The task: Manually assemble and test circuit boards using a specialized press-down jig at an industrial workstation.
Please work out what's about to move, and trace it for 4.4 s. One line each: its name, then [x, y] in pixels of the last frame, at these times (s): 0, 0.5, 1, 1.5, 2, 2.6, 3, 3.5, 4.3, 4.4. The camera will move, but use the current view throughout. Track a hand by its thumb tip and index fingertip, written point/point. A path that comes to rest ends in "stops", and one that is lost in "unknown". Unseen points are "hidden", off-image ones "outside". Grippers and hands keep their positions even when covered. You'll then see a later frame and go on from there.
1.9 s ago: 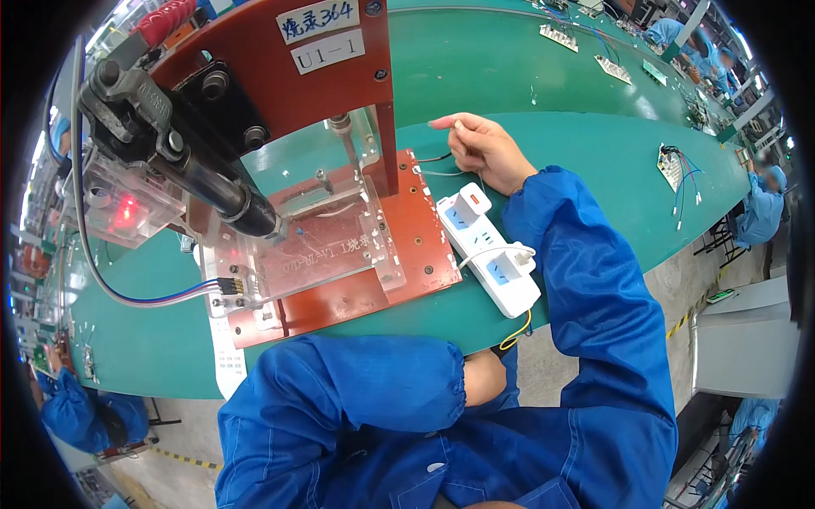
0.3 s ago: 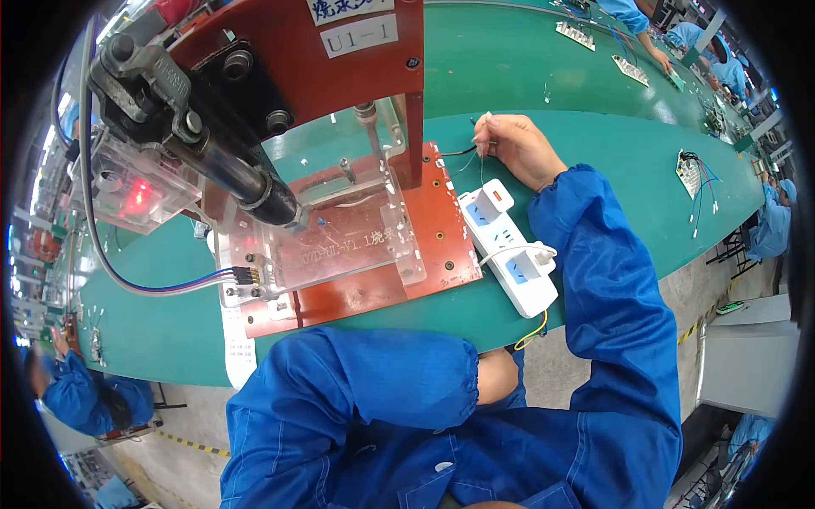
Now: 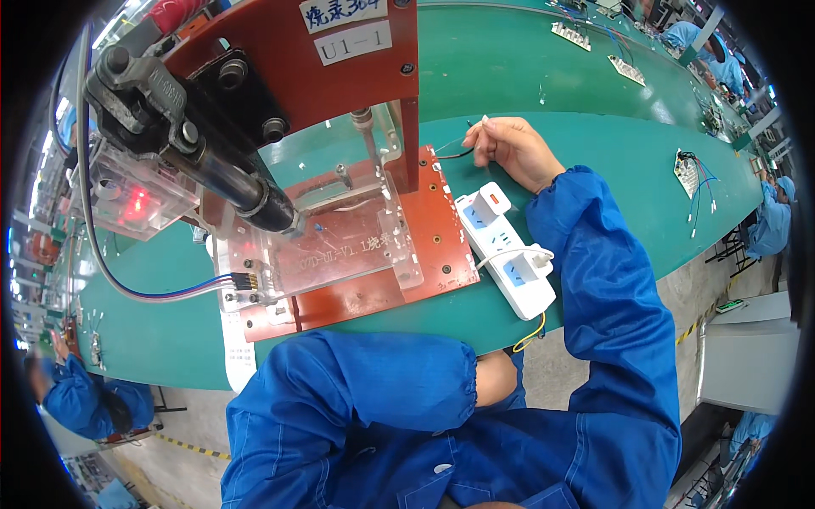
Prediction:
thin white wire: [456, 140] [428, 131] [425, 140] [414, 126] [438, 130] [442, 151] [451, 159] [442, 162] [522, 130] [522, 127]
left hand: [442, 373]/[431, 387] [467, 345]/[452, 363] [473, 343]/[458, 356] [475, 343]/[463, 350] [482, 325]/[464, 331] [488, 320]/[464, 319] [486, 355]/[479, 343] [483, 390]/[476, 378] [482, 382]/[478, 376] [482, 382]/[479, 376]
right hand: [474, 117]/[472, 146] [459, 142]/[454, 155] [445, 159]/[444, 160] [446, 148]/[436, 146] [461, 141]/[452, 140] [466, 135]/[466, 126] [455, 165]/[474, 138] [445, 160]/[468, 139] [456, 154]/[425, 145] [456, 155]/[428, 147]

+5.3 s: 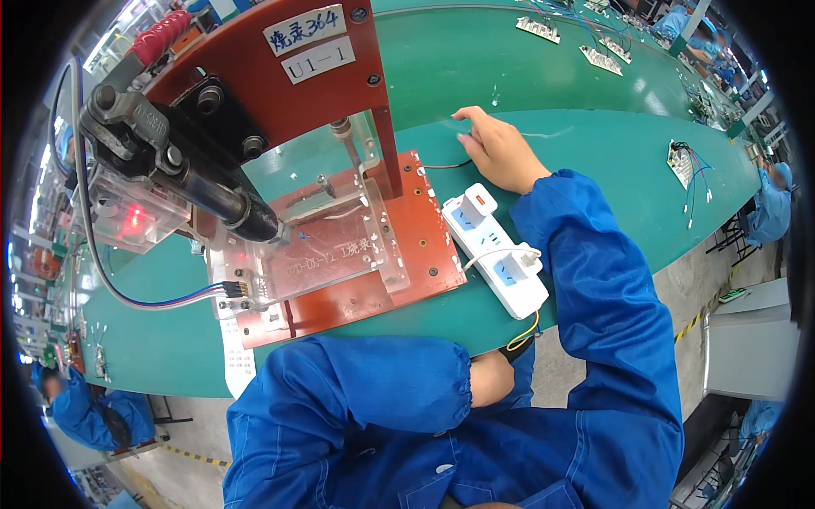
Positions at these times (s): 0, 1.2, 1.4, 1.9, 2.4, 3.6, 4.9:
thin white wire: [525, 135] [436, 142] [520, 136] [498, 160] [456, 144] [456, 149] [439, 155]
right hand: [472, 136]/[460, 122] [461, 146]/[433, 130] [453, 166]/[418, 141] [532, 139]/[508, 129] [493, 121]/[481, 114] [481, 142]/[472, 139] [459, 151]/[453, 142]

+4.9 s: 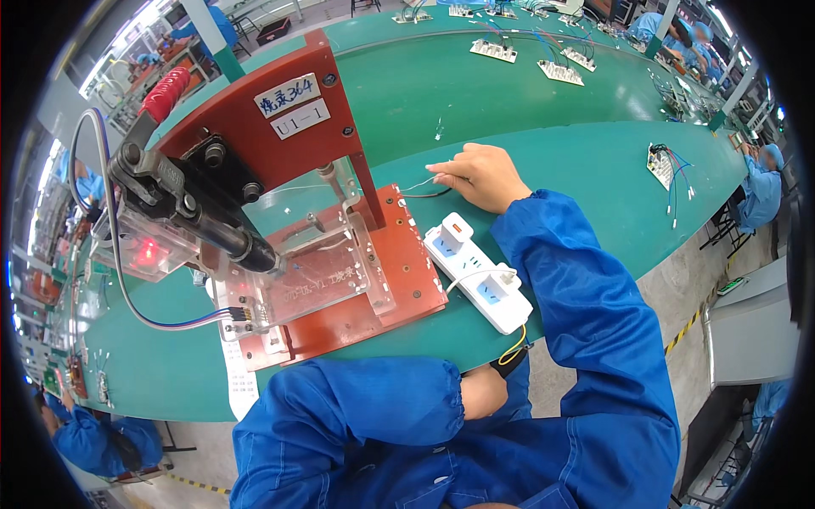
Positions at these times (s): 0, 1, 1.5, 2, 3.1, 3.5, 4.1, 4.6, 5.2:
thin white wire: [420, 185] [418, 194] [421, 178] [415, 179] [421, 175] [422, 169] [422, 167] [421, 183] [441, 180]
left hand: [484, 411]/[478, 397] [483, 409]/[476, 397] [485, 408]/[476, 397] [483, 409]/[475, 396] [488, 407]/[478, 397] [478, 411]/[468, 400] [481, 401]/[474, 395] [485, 404]/[478, 395] [521, 385]/[523, 374]
right hand: [439, 180]/[432, 171] [443, 187]/[434, 181] [447, 179]/[437, 177] [441, 180]/[430, 177] [457, 169]/[436, 165] [457, 163]/[446, 156] [461, 166]/[448, 161] [444, 178]/[430, 170] [510, 108]/[500, 119]

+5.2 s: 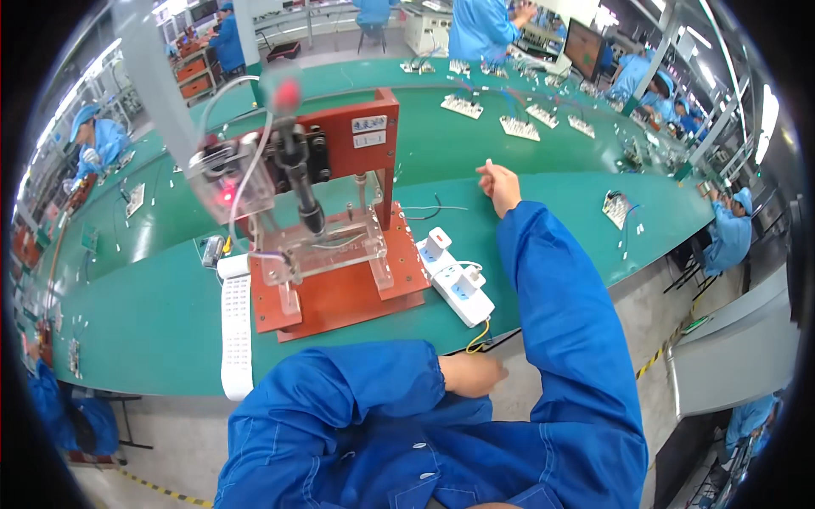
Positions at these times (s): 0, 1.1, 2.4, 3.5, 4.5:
circuit board with colored wires: [462, 107] [462, 107] [430, 127] outside [340, 285]
left hand: [488, 388]/[489, 380] [383, 373]/[372, 378] [316, 369]/[313, 385] [372, 411]/[409, 405] [261, 316]/[226, 273]
right hand: [492, 156]/[483, 164] [498, 178]/[497, 164] [446, 131]/[438, 112] [442, 406]/[432, 390] [340, 265]/[340, 288]

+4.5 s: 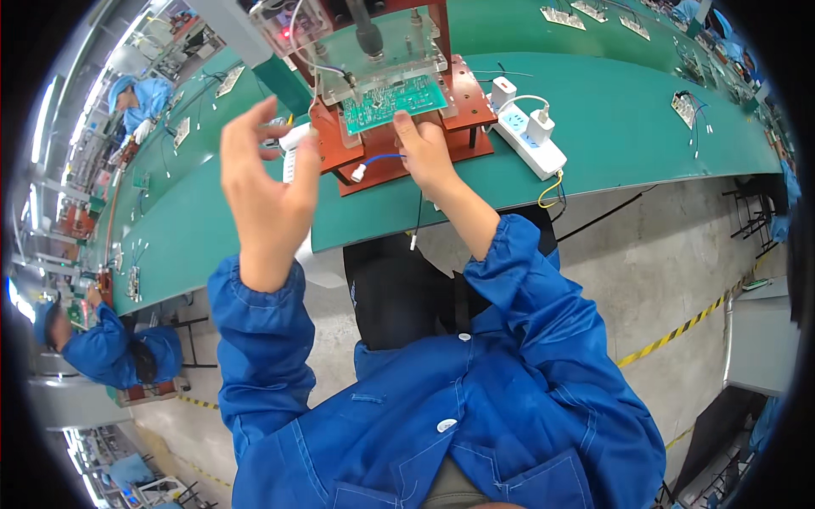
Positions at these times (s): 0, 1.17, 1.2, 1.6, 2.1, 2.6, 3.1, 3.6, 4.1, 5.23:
white label strip: [293, 159] [293, 159] [293, 159] [293, 159] [305, 197] [306, 187] [305, 188] [305, 197] [303, 191] [300, 197]
left hand: [311, 134]/[276, 98] outside [366, 2]/outside [318, 195]/[289, 163] [324, 244]/[277, 225] [304, 217]/[288, 206] [304, 222]/[284, 208] [277, 236]/[261, 227] [298, 233]/[280, 221] [365, 214]/[357, 199]
right hand: [398, 112]/[399, 142] [393, 121]/[395, 118] [396, 120]/[397, 123] [397, 164]/[406, 133] [343, 236]/[333, 225] [317, 225]/[313, 218] [327, 229]/[327, 226] [350, 229]/[346, 223] [323, 232]/[321, 227] [419, 95]/[410, 86]

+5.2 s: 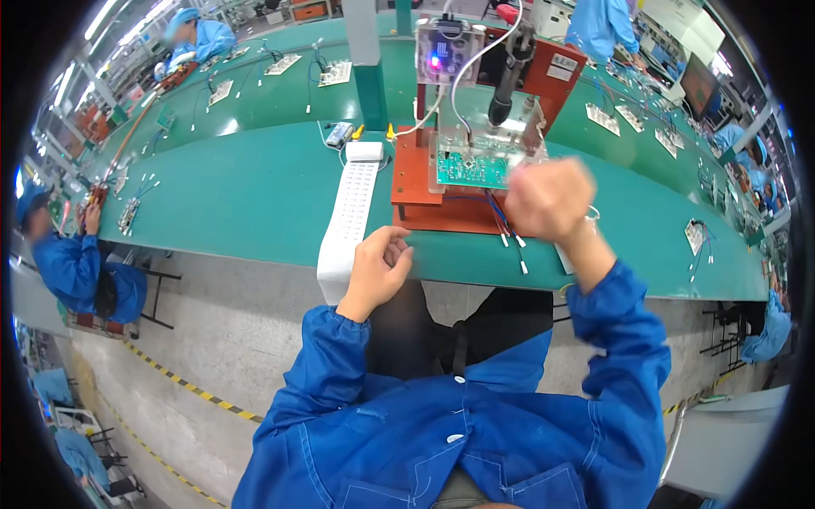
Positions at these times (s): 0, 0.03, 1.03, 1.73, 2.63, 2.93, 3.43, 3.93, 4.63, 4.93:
circuit board with colored wires: [476, 171] [476, 171] [464, 284] [459, 288] [457, 287] [456, 285] [404, 305] [312, 93] [431, 54] [431, 54]
left hand: [408, 252]/[405, 236] [409, 251]/[406, 235] [448, 310]/[455, 246] [449, 315]/[450, 243] [444, 310]/[450, 241] [445, 309]/[451, 243] [379, 333]/[383, 254] [308, 108]/[289, 102] [377, 262]/[374, 259] [396, 271]/[395, 266]
right hand: [513, 175]/[516, 167] [509, 182]/[507, 170] [493, 254]/[488, 233] [501, 277]/[506, 273] [500, 289]/[506, 275] [494, 289]/[497, 263] [503, 289]/[505, 266] [501, 289]/[505, 268] [599, 188]/[608, 173] [561, 134]/[577, 121]

